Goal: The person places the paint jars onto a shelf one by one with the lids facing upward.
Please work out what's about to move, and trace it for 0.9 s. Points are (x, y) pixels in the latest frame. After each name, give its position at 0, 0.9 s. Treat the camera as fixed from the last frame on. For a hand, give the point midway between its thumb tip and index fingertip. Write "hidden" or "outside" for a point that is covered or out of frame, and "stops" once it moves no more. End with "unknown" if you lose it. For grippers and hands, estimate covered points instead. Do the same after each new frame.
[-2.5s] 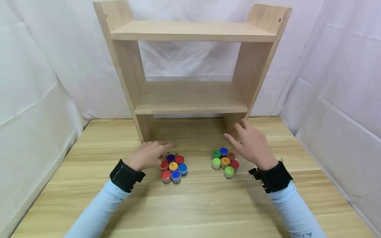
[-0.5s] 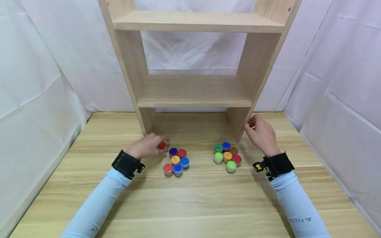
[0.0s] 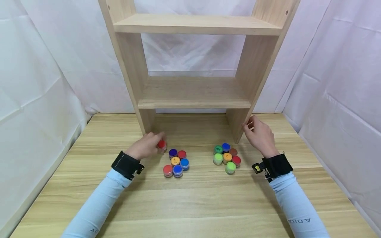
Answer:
coral red paint jar: (161, 145) (167, 129)
left hand: (165, 147) (168, 130)

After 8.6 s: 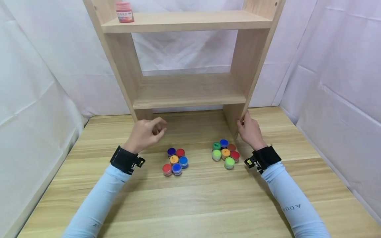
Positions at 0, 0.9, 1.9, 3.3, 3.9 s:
purple paint jar: (171, 152) (171, 151) (169, 145) (169, 139) (166, 122)
left hand: (165, 129) (172, 150) (172, 147) (171, 139) (169, 122)

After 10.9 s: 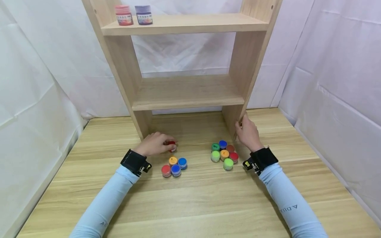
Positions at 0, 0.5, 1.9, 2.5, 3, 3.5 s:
crimson red paint jar: (172, 145) (172, 146) (174, 134) (173, 113) (170, 87) (157, 40)
left hand: (176, 147) (174, 148) (176, 137) (173, 114) (170, 87) (158, 38)

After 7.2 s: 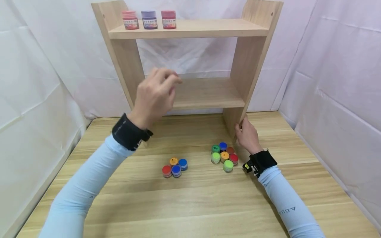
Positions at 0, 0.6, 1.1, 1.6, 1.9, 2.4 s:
left hand: (174, 82) (183, 128) (184, 154) (183, 163) (181, 162) (178, 162)

